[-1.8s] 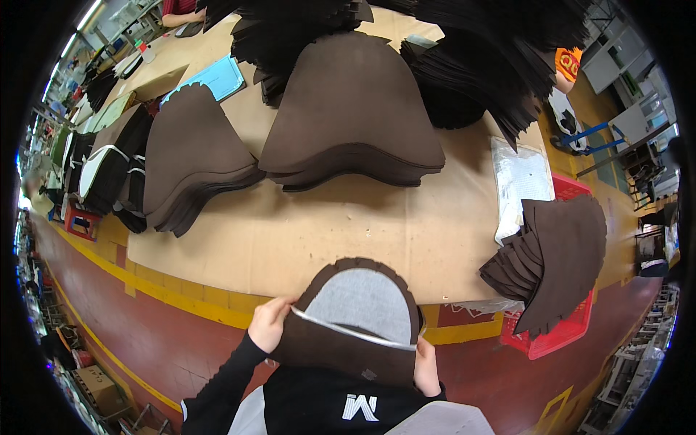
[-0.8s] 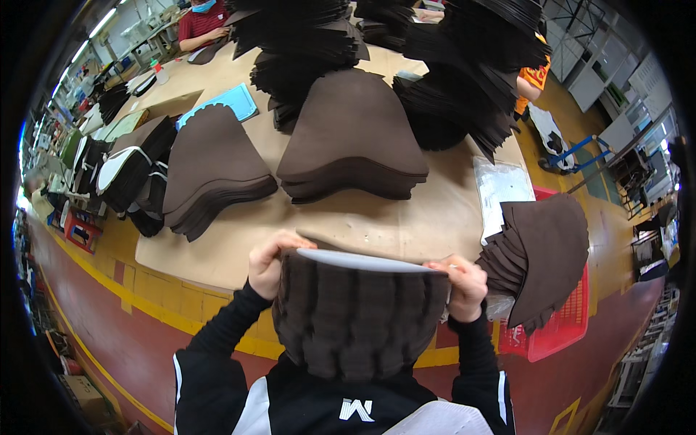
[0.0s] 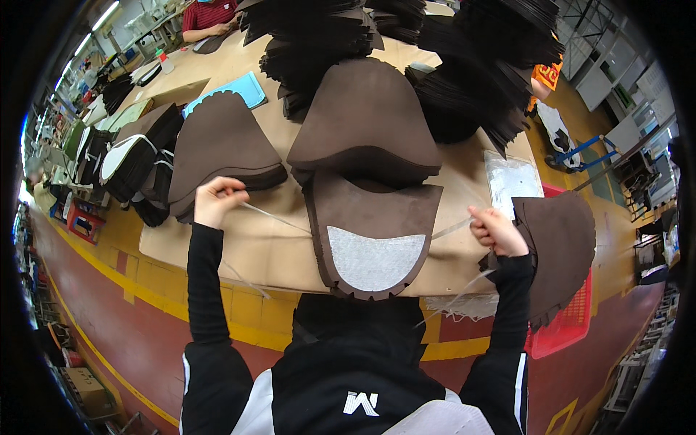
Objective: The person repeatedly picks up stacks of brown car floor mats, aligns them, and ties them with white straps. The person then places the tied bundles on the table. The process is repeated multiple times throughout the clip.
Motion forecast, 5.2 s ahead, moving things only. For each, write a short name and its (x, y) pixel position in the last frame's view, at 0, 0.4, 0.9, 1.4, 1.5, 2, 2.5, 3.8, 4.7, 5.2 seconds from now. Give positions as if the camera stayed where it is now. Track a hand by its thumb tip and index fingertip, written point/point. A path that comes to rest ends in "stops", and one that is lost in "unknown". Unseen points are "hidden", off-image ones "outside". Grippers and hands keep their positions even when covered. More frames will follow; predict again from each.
white tying strap: (277, 217) (398, 212) (314, 198) (297, 227) (297, 227) (290, 222) (314, 223) (315, 220) (318, 237) (313, 233)
left hand: (246, 197)/(243, 186) (365, 216)/(370, 203) (297, 189)/(312, 193) (308, 223)/(316, 220) (310, 223)/(314, 218) (303, 224)/(312, 226) (303, 226)/(313, 225) (308, 225)/(319, 226) (316, 249)/(317, 242) (308, 237)/(312, 236)
right hand: (469, 208)/(476, 229) (345, 172)/(352, 192) (302, 239)/(308, 234) (319, 193)/(314, 174) (325, 220)/(323, 204) (316, 233)/(307, 221) (310, 215)/(307, 227) (325, 216)/(319, 206) (324, 236)/(324, 231) (327, 242)/(331, 237)

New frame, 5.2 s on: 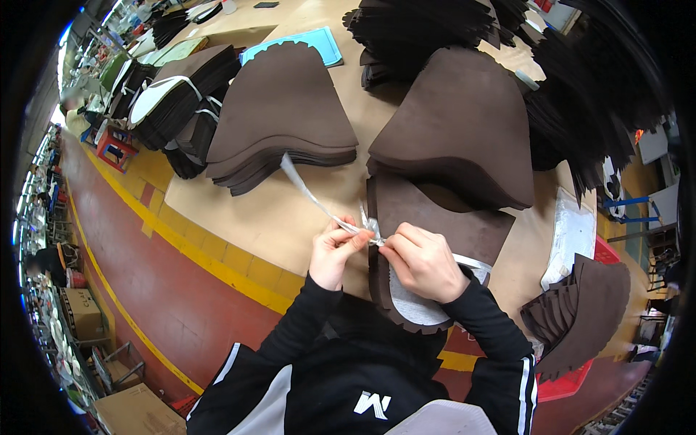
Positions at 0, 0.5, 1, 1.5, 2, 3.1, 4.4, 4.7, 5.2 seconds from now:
stack of brown mats with grey patch: (435, 248) (435, 248) (434, 245) (405, 258) (405, 259) (149, 59) (160, 74) stops
white tying strap: (372, 234) (374, 234) (404, 237) (285, 172) (285, 249) (168, 54) (172, 65) stops
left hand: (363, 235)/(368, 234) (359, 206)/(352, 202) (398, 237)/(388, 214) (380, 291)/(363, 208) (364, 317)/(371, 232) (118, 67)/(136, 62) (416, 68)/(413, 94) (437, 98)/(420, 102) (396, 103)/(380, 123)
right hand: (387, 251)/(393, 247) (409, 258)/(409, 255) (496, 265)/(481, 253) (482, 312)/(485, 267) (483, 301)/(484, 245) (392, 242)/(381, 227) (505, 153)/(506, 149) stops

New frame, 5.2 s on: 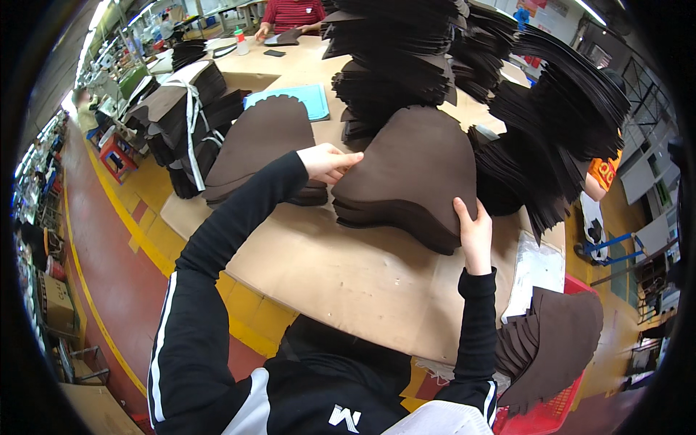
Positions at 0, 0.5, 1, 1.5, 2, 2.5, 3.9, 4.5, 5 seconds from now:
stack of brown mats: (411, 174) (414, 173) (433, 186) (413, 271) (419, 272) (423, 263) (444, 286) stops
left hand: (364, 154)/(351, 171) (379, 122)/(382, 159) (382, 207)/(383, 171) (369, 284)/(372, 241) (335, 303)/(377, 272) (369, 346)/(397, 303) (390, 354)/(395, 287) (391, 354)/(395, 281) (391, 356)/(394, 279)
right hand: (458, 199)/(464, 193) (457, 199)/(465, 195) (471, 221)/(500, 186) (426, 303)/(457, 278) (438, 296)/(456, 269) (450, 268)/(466, 256) (459, 311)/(495, 309) (451, 307)/(485, 296) (452, 305)/(458, 301)

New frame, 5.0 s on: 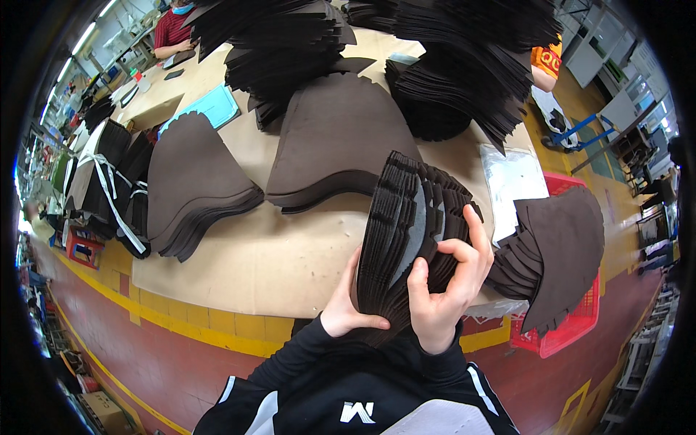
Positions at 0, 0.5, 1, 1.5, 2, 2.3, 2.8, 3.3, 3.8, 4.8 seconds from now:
stack of brown mats: (411, 239) (409, 239) (411, 240) (410, 240) (410, 241) (412, 238) (422, 240) (452, 263) (425, 262) (401, 305)
single brown mat: hidden hidden hidden hidden hidden hidden hidden (348, 140) (333, 131) (333, 131)
left hand: (390, 329)/(363, 246) (386, 332)/(362, 247) (372, 317)/(368, 251) (378, 310)/(366, 253) (374, 312)/(367, 251) (374, 313)/(365, 254) (397, 317)/(365, 249) (300, 191)/(342, 200) (365, 333)/(364, 261) (352, 298)/(352, 273)
right hand: (426, 260)/(431, 253) (407, 259)/(428, 236) (404, 259)/(423, 247) (421, 257)/(421, 243) (409, 259)/(416, 243) (394, 260)/(409, 246) (411, 277)/(468, 263) (462, 294)/(523, 277) (413, 315)/(481, 293) (444, 278)/(449, 270)

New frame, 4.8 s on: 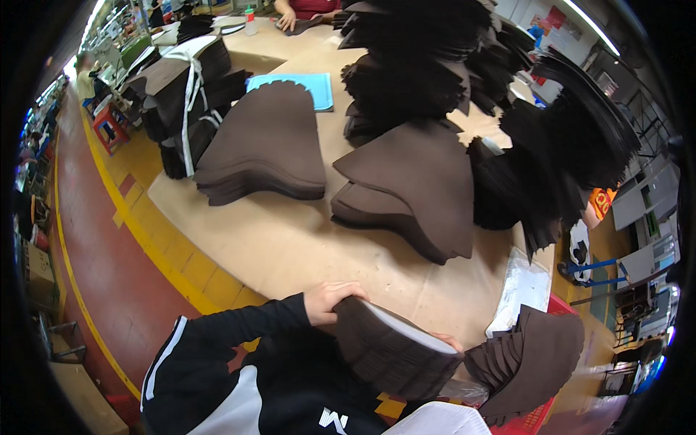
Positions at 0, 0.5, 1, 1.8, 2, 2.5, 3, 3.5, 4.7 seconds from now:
stack of brown mats: (394, 348) (424, 320) (446, 327) stops
stack of brown mats: (266, 141) (266, 141) (275, 129) (268, 215) (272, 228) (268, 280) (292, 277) (287, 250) (352, 296)
single brown mat: hidden hidden hidden (254, 145) (254, 145) (275, 183) hidden hidden hidden
left hand: (355, 322)/(368, 301) (315, 190)/(336, 150) (307, 182)/(330, 168) (271, 312)/(285, 295) (232, 190)/(220, 166) (243, 173)/(236, 164) (199, 231)/(251, 190) (241, 231)/(241, 209) (240, 335)/(314, 315)
right hand: (432, 344)/(438, 340) (452, 353)/(467, 347) (448, 361)/(459, 352) (287, 246)/(288, 238) (283, 267)/(295, 246) (300, 312)/(314, 291) (325, 302)/(345, 282) (311, 275)/(341, 256) (371, 281)/(392, 263)

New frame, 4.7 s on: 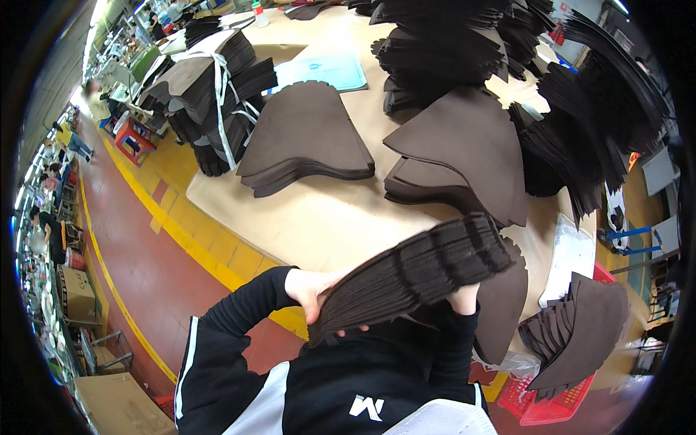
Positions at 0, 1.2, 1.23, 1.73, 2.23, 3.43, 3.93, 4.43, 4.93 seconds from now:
stack of brown mats: (411, 274) (420, 244) (422, 244) (419, 241) (423, 245) (430, 248) stops
left hand: (303, 330)/(374, 297) (386, 326)/(380, 261) (387, 326)/(379, 261) (387, 323)/(377, 256) (388, 324)/(378, 255) (391, 326)/(379, 258) (392, 326)/(378, 257) (392, 327)/(378, 255) (396, 335)/(378, 250)
right hand: (429, 256)/(447, 236) (449, 280)/(467, 267) (452, 283)/(464, 270) (444, 272)/(448, 257) (439, 270)/(451, 251) (433, 265)/(443, 253) (426, 267)/(437, 252) (423, 267)/(436, 253) (426, 262)/(444, 256)

